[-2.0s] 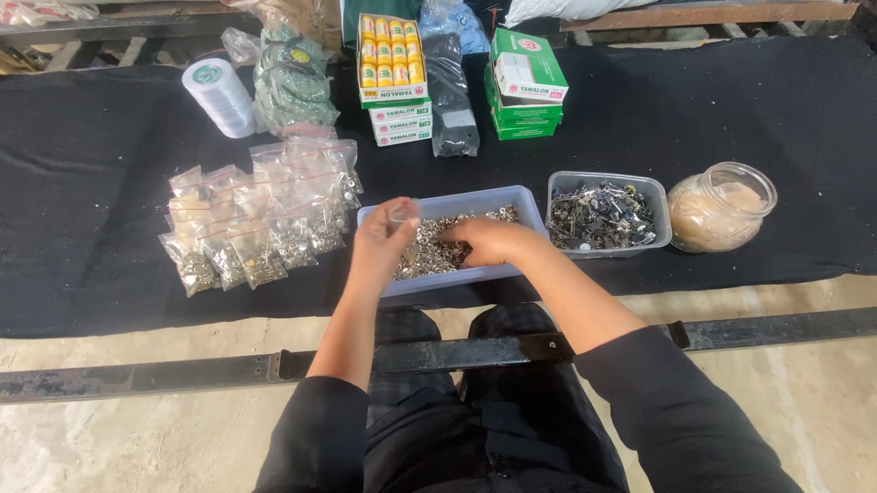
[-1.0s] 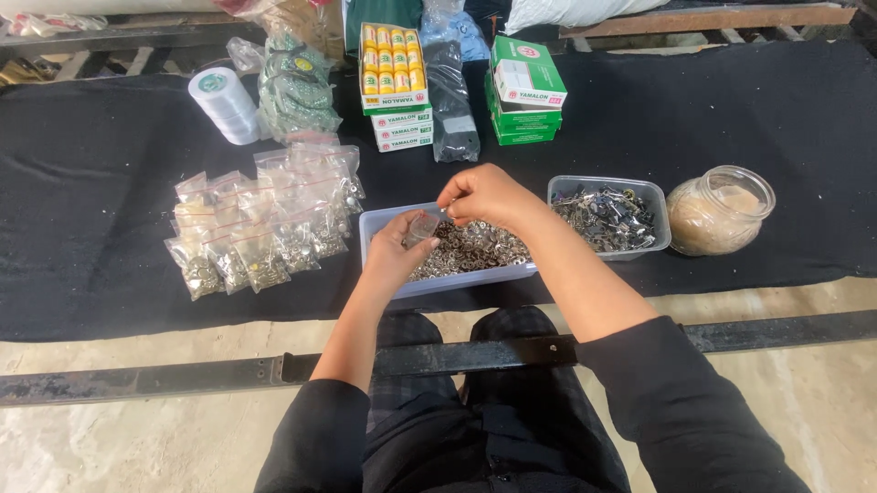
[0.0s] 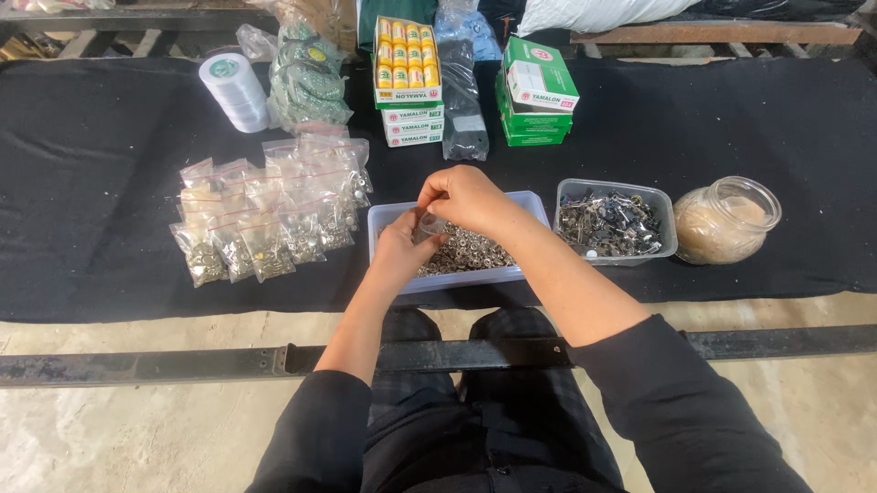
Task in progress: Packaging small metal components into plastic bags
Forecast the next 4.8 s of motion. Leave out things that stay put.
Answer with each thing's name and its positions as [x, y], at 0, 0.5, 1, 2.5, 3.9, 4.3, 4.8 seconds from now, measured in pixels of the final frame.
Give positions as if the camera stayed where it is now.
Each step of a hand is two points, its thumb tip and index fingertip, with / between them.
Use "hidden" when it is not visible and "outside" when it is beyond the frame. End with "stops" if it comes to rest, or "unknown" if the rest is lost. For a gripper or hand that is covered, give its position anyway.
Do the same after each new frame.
small clear zip bag: [430, 229] [436, 230] [439, 224] [313, 244] [327, 235] stops
left hand: [448, 239]/[434, 220] [449, 240]/[439, 211] [452, 247]/[454, 234] [331, 239]/[325, 223] [366, 287]/[329, 250] stops
right hand: [430, 208]/[420, 211] [453, 220]/[444, 226] [453, 215]/[458, 218] [556, 271]/[551, 250] [761, 207]/[773, 211] [799, 180]/[784, 190] [777, 211]/[759, 229]

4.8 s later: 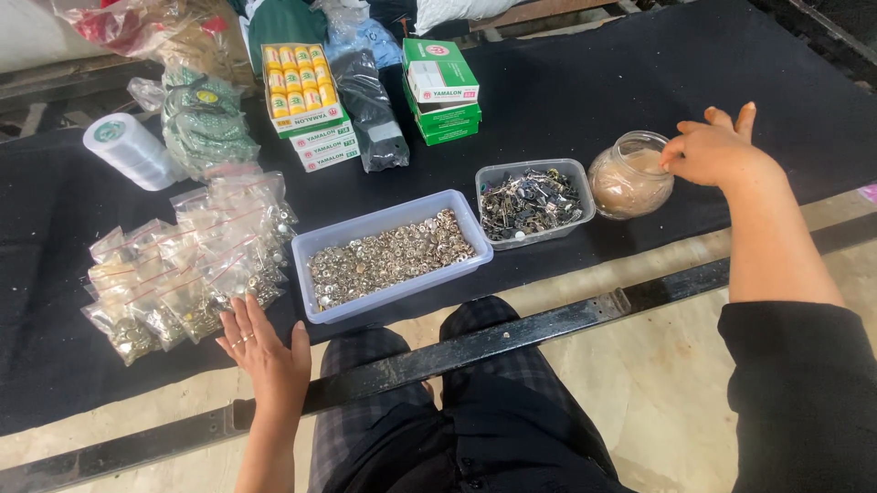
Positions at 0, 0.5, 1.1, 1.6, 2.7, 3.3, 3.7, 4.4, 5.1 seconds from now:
small clear zip bag: hidden [581, 131] [397, 308] [407, 291] [415, 390] [378, 352] [318, 242] [327, 242] [336, 244]
left hand: [299, 327]/[248, 299] [314, 321]/[269, 288] [423, 343]/[367, 261] [396, 310]/[399, 295] [452, 401]/[439, 396] [411, 377]/[416, 340] [336, 239]/[319, 215] [351, 244]/[323, 219] [362, 248]/[334, 221]
right hand: [672, 159]/[663, 179] [616, 115]/[614, 119] [430, 288]/[426, 294] [433, 288]/[428, 257] [423, 432]/[454, 405] [403, 387]/[386, 374] [402, 244]/[389, 239] [412, 254]/[405, 263] [404, 258]/[392, 247]

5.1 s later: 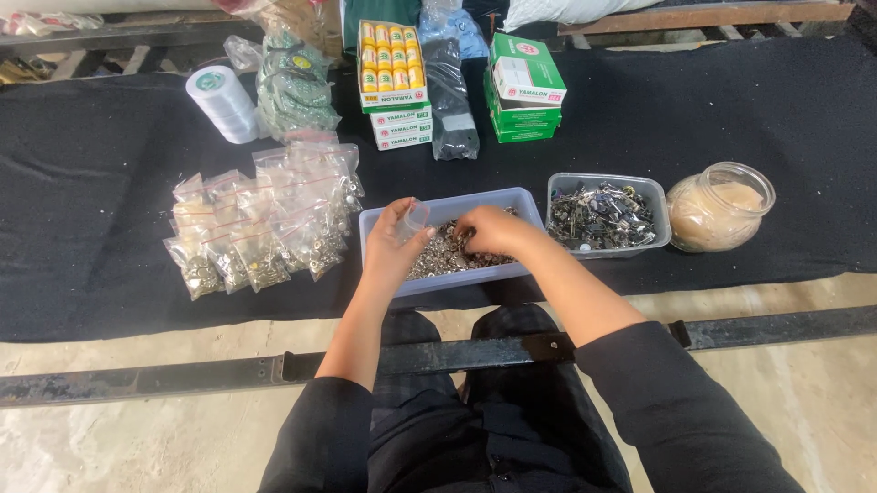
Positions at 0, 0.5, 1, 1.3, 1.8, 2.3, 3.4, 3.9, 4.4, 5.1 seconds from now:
small clear zip bag: [411, 223] [430, 233] [430, 232] [428, 231] [425, 229] [406, 223] [409, 224] [420, 223] stops
pinch of small silver metal parts: [466, 236] [467, 226] [452, 209] [445, 206] [432, 214] hidden hidden hidden hidden hidden
pinch of small silver metal parts: hidden hidden hidden hidden hidden hidden [469, 225] [450, 203] [434, 196] [425, 206]
left hand: [435, 231]/[412, 200] [450, 249]/[435, 218] [448, 251]/[432, 221] [446, 248]/[427, 217] [446, 240]/[424, 214] [427, 227]/[406, 205] [432, 230]/[411, 208] [441, 237]/[422, 212] stops
right hand: [468, 249]/[457, 236] [466, 222]/[460, 210] [447, 219]/[438, 205] [449, 217]/[431, 203] [439, 217]/[417, 210] [458, 261]/[443, 235] [470, 228]/[463, 213] [449, 202]/[438, 188] [429, 207]/[418, 192] [429, 214]/[416, 211]

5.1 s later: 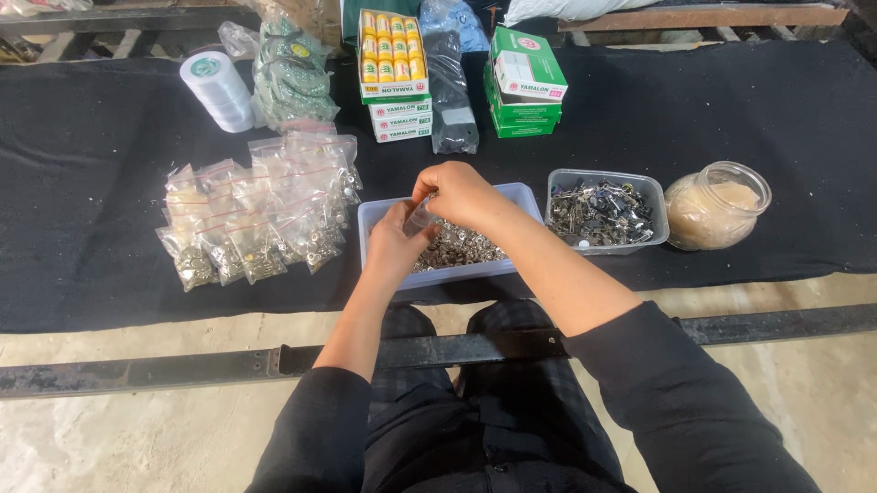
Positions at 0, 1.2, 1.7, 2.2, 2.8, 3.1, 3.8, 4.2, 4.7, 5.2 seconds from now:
small clear zip bag: [418, 219] [405, 220] [408, 219] [413, 219] [416, 218] [416, 218] [414, 218] [396, 214] [395, 209] [423, 230]
left hand: [444, 231]/[424, 209] [430, 222]/[411, 201] [430, 221]/[411, 201] [436, 226]/[417, 204] [438, 227]/[419, 205] [441, 226]/[419, 207] [441, 228]/[420, 206] [412, 208]/[404, 194] [364, 195]/[386, 180] [419, 207]/[418, 185]
right hand: [430, 209]/[417, 206] [475, 253]/[467, 245] [465, 231]/[460, 222] [464, 215]/[460, 203] [425, 200]/[412, 191] [423, 204]/[409, 201] [426, 191]/[403, 190] [462, 232]/[449, 226] [475, 251]/[461, 246] [431, 219]/[433, 212]

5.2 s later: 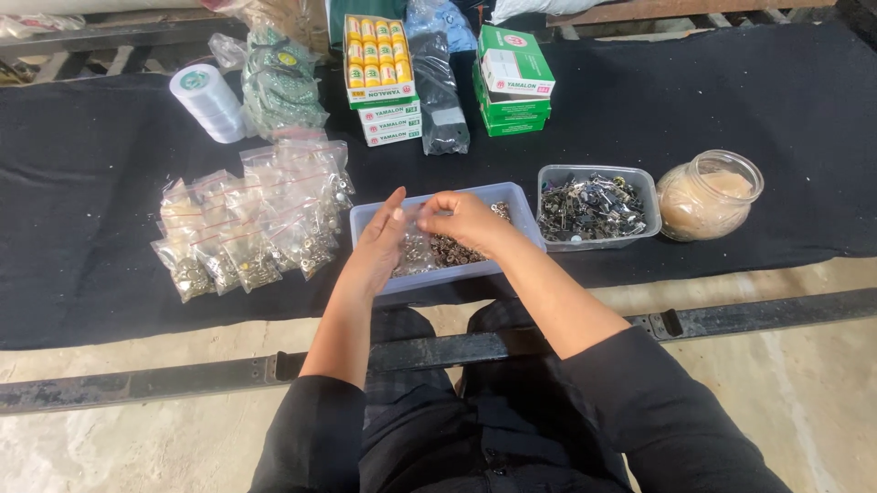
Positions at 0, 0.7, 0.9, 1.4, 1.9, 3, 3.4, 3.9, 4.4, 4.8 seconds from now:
small clear zip bag: [412, 233] [430, 217] [437, 219] [427, 240] [429, 240] [431, 241] [431, 241] [434, 238] [429, 234] [326, 234]
left hand: [405, 210]/[406, 189] [437, 244]/[435, 230] [437, 247]/[438, 238] [430, 229]/[436, 222] [428, 234]/[436, 230] [429, 235]/[436, 232] [429, 235]/[436, 235] [430, 232]/[437, 234] [421, 224]/[426, 220] [325, 226]/[326, 221]
right hand: [420, 221]/[422, 215] [441, 202]/[443, 195] [446, 203]/[448, 197] [433, 223]/[433, 213] [439, 224]/[437, 215] [439, 224]/[438, 217] [439, 225]/[438, 217] [447, 227]/[443, 207] [469, 227]/[469, 199] [494, 231]/[491, 206]

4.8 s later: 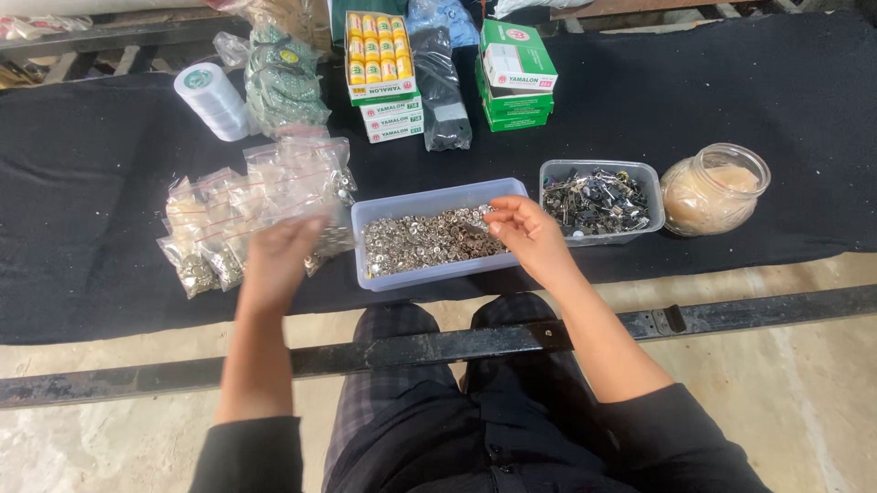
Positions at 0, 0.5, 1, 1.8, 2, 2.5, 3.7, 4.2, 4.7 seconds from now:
small clear zip bag: [323, 230] [272, 264] [285, 252] stops
small clear zip bag: hidden hidden hidden hidden hidden [777, 140] [469, 283] [471, 329] [470, 382]
left hand: [324, 222]/[325, 218] [264, 260]/[265, 257] [274, 270]/[225, 248] [341, 275]/[294, 245] [343, 281]/[298, 250] [367, 266]/[320, 224] [477, 288]/[475, 285] [469, 332]/[482, 319] [473, 402]/[469, 396]
right hand: [493, 228]/[491, 203] [499, 238]/[497, 212] [515, 237]/[509, 217] [746, 174]/[743, 163] [760, 167]/[745, 182] [815, 127]/[836, 126] [488, 289]/[479, 283] [481, 349]/[465, 344] [478, 417]/[492, 410]

